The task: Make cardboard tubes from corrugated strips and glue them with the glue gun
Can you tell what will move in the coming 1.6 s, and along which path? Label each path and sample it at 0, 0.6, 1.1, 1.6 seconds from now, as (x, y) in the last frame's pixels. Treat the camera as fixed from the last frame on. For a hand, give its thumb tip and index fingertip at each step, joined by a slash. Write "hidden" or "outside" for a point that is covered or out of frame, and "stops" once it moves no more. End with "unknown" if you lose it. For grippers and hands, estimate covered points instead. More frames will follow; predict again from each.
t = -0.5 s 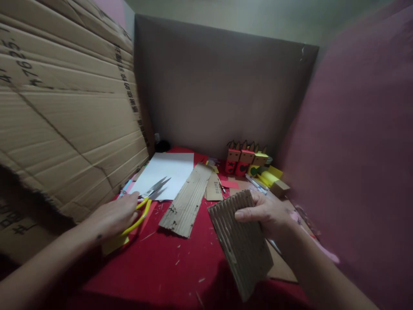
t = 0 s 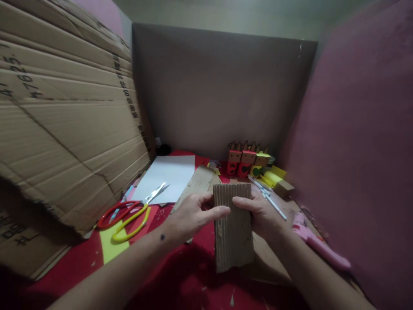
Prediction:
corrugated cardboard piece with black printed symbols: (233, 226) (241, 218) (246, 205) (239, 218)
plain brown cardboard pieces: (233, 226) (241, 219) hidden hidden
left hand: (226, 206)/(234, 199) (230, 210)/(239, 206) (238, 212)/(243, 217) (228, 209)/(234, 209)
right hand: (234, 201)/(227, 194) (243, 211)/(236, 201) (252, 217)/(238, 200) (234, 229)/(230, 205)

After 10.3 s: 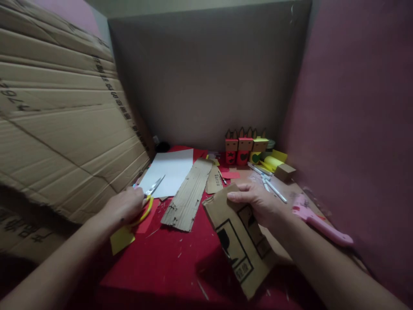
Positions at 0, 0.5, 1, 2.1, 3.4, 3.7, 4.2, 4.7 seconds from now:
corrugated cardboard piece with black printed symbols: (240, 238) (237, 208) (247, 199) (235, 182) (219, 195) (227, 189) stops
plain brown cardboard pieces: hidden (217, 207) (217, 202) hidden (186, 175) stops
left hand: (151, 196)/(145, 198) (225, 184)/(229, 188) (213, 182)/(217, 176) unknown
right hand: (228, 197)/(225, 196) (240, 176)/(237, 174) (251, 171)/(250, 168) (251, 172)/(256, 169) (227, 210)/(217, 202) (230, 193)/(225, 188) (245, 179)/(235, 178) (234, 187)/(228, 183)

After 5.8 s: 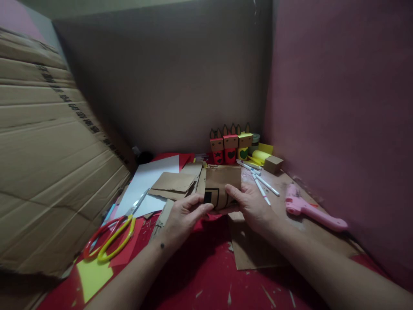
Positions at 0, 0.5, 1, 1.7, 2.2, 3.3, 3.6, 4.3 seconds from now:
corrugated cardboard piece with black printed symbols: (221, 188) (224, 185) (222, 184) (223, 184) (220, 183) (212, 174) (216, 179) (217, 178)
left hand: (211, 205)/(214, 207) (211, 207)/(217, 200) (211, 208)/(216, 204) (210, 203)/(208, 209) (205, 204)/(210, 193) (207, 200)/(211, 203) (209, 202)/(212, 208) (211, 203)/(213, 199)
right hand: (224, 186)/(215, 187) (228, 183)/(218, 180) (232, 183)/(232, 177) (239, 176)/(241, 171) (220, 201)/(215, 198) (221, 194)/(226, 202) (221, 193)/(224, 200) (219, 198)/(221, 201)

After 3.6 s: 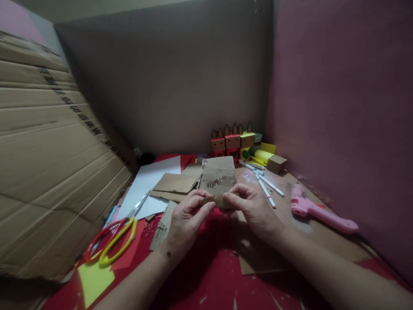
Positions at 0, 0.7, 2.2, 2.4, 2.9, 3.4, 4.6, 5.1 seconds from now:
corrugated cardboard piece with black printed symbols: (218, 180) (220, 179) (211, 182) (214, 183) (214, 183) (214, 184) (213, 185) (231, 201)
left hand: (212, 203)/(215, 210) (213, 204)/(216, 201) (217, 205)/(216, 214) (219, 206)/(218, 216) (218, 206)/(215, 212) (213, 201)/(211, 211) (213, 202)/(210, 211) (224, 225)/(226, 225)
right hand: (224, 194)/(227, 201) (222, 200)/(224, 202) (218, 206)/(217, 208) (218, 206)/(219, 210) (217, 207)/(224, 208) (217, 207)/(224, 208) (226, 194)/(226, 197) (234, 190)/(233, 177)

